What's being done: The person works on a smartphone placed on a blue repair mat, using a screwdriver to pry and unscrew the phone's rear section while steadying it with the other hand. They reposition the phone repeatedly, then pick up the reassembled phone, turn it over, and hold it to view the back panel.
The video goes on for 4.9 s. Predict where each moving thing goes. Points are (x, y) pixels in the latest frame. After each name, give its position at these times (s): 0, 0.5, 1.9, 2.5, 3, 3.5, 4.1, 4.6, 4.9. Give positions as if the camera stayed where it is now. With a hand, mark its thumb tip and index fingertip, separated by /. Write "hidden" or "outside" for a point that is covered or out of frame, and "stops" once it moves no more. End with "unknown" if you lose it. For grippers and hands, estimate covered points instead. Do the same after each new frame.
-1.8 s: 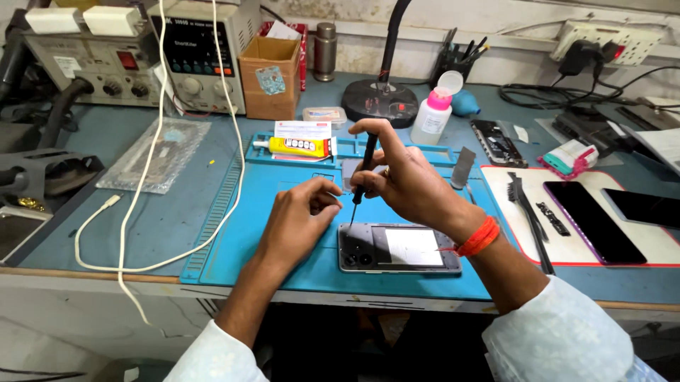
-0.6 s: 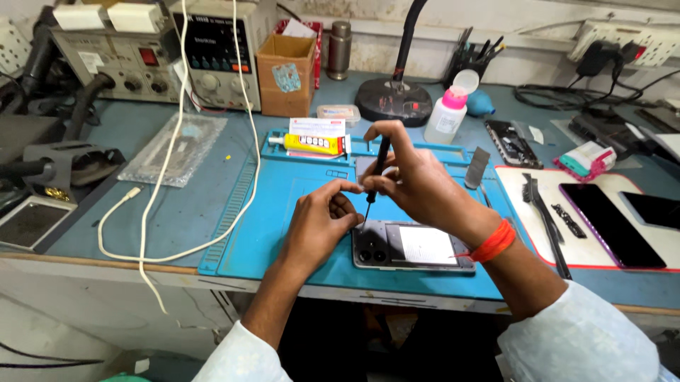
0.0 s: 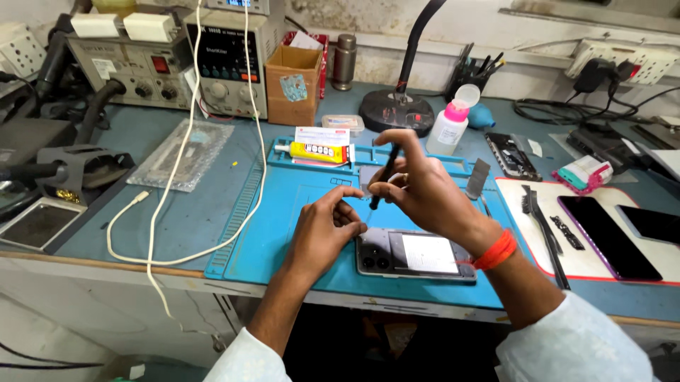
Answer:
black precision screwdriver: (381, 184) (384, 176) (368, 195) stops
left hand: (363, 228)/(364, 197) (361, 223)/(359, 193) (349, 221)/(355, 195) stops
right hand: (372, 188)/(379, 144) (379, 182)/(387, 128) (366, 194)/(357, 150) (362, 187)/(358, 145) (366, 186)/(379, 151) (361, 191)/(363, 162) (366, 186)/(384, 158) (362, 188)/(372, 156) (362, 189)/(375, 160)

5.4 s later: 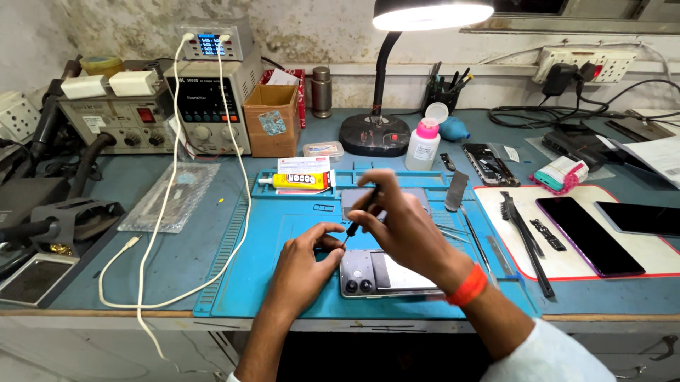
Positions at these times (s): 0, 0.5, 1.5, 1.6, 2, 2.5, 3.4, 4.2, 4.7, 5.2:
black precision screwdriver: (360, 215) (489, 229) (528, 235) (526, 236) (510, 245) (505, 236) (503, 237) (479, 234) (478, 230) (460, 227)
left hand: (341, 251)/(342, 229) (381, 297)/(368, 245) (370, 312)/(365, 262) (369, 311)/(364, 262) (369, 311)/(364, 254) (352, 246)/(343, 222) (348, 222)/(343, 219) (426, 267)/(429, 242) (425, 267)/(431, 237) (426, 268)/(442, 232)
right hand: (351, 216)/(364, 184) (500, 230)/(529, 217) (547, 228)/(574, 220) (544, 226)/(569, 221) (517, 237)/(558, 215) (516, 230)/(552, 206) (514, 232)/(550, 208) (487, 230)/(510, 200) (487, 230)/(500, 190) (460, 228)/(463, 185)

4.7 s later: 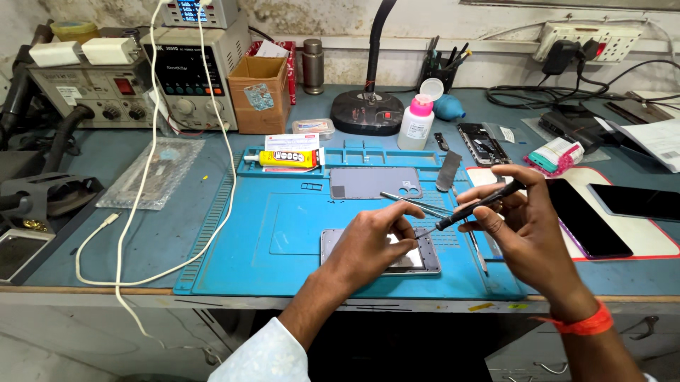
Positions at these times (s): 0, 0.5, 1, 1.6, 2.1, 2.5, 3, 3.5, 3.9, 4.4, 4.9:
black precision screwdriver: (469, 211) (450, 208) (444, 205) (449, 202) (440, 207) (444, 204) (439, 209) (439, 207) (443, 203) (445, 205) (467, 195)
left hand: (414, 247)/(421, 218) (415, 249)/(432, 213) (395, 242)/(407, 207) (332, 232)/(333, 206) (332, 229)/(331, 206) (325, 207)/(326, 192) (336, 204)/(331, 201) (334, 199)/(327, 197) (387, 217)/(385, 210) (418, 237)/(422, 213) (424, 243)/(422, 215)
right hand: (478, 211)/(493, 171) (450, 209)/(455, 165) (444, 205)/(446, 165) (450, 201)/(466, 174) (432, 207)/(439, 181) (438, 203)/(448, 175) (432, 212)/(437, 185) (432, 211)/(437, 183) (433, 205)/(445, 171) (441, 209)/(452, 168) (466, 201)/(484, 157)

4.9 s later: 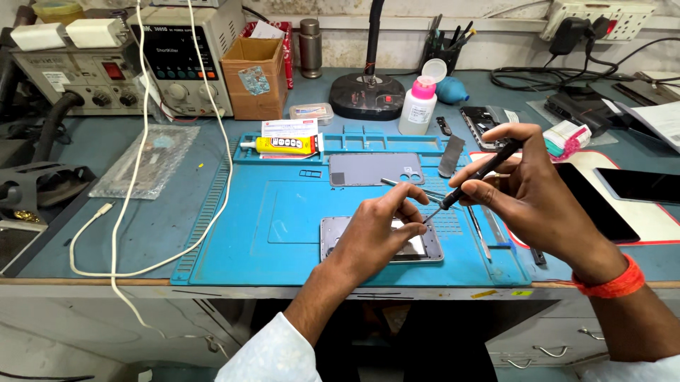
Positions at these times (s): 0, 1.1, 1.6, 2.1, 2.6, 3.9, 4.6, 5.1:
black precision screwdriver: (471, 181) (445, 206) (451, 202) (451, 203) (450, 205) (446, 203) (448, 207) (463, 194)
left hand: (426, 231)/(424, 202) (396, 230)/(407, 203) (330, 188)/(331, 173) (338, 190)/(333, 184) (334, 187)/(326, 188) (337, 180)/(337, 173) (407, 237)/(423, 218) (418, 244)/(425, 209)
right hand: (469, 187)/(488, 142) (430, 211)/(429, 167) (444, 203)/(461, 173) (444, 205)/(458, 173) (442, 205)/(451, 173) (443, 207)/(448, 168) (442, 212)/(451, 173) (461, 196)/(479, 152)

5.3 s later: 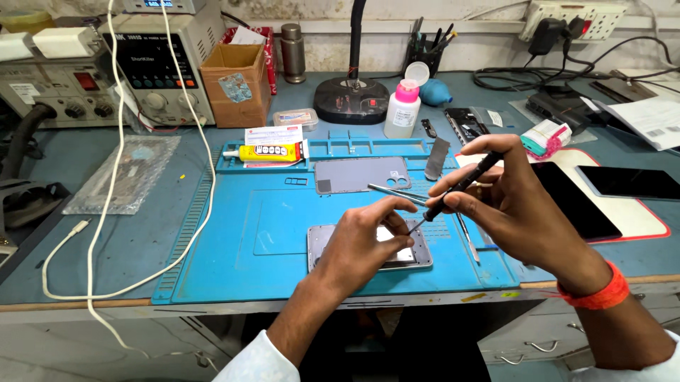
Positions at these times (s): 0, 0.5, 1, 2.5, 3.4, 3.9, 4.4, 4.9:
black precision screwdriver: (453, 195) (448, 219) (444, 220) (436, 224) (444, 203) (452, 190) (449, 182) (432, 183)
left hand: (410, 244)/(414, 211) (401, 261)/(427, 235) (400, 247)/(417, 230) (399, 239)/(403, 219) (409, 248)/(416, 210) (408, 240)/(411, 201) (409, 235)/(412, 200) (400, 232)/(414, 186)
right hand: (453, 199)/(466, 153) (446, 228)/(451, 184) (439, 227)/(446, 186) (427, 223)/(432, 198) (438, 203)/(461, 157) (446, 188)/(469, 147) (445, 189)/(459, 140) (427, 184)/(439, 145)

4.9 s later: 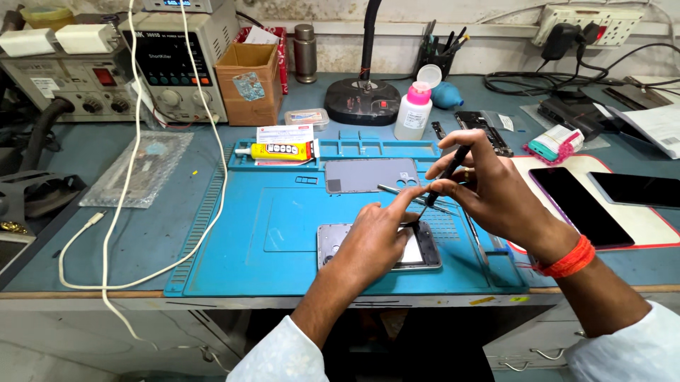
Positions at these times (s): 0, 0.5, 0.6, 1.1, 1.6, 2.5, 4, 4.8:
black precision screwdriver: (441, 186) (433, 182) (431, 184) (437, 178) (431, 181) (427, 180) (434, 181) (470, 168)
left hand: (407, 234)/(423, 188) (373, 209)/(387, 178) (355, 199)/(365, 169) (325, 197)/(328, 191) (325, 199)/(328, 191) (328, 192)/(324, 191) (333, 194)/(327, 193) (334, 192)/(330, 187)
right hand: (436, 186)/(449, 148) (423, 180)/(430, 149) (424, 180)/(425, 157) (431, 175)/(450, 149) (424, 178)/(437, 147) (419, 180)/(421, 150) (426, 184)/(431, 156) (466, 166)/(485, 128)

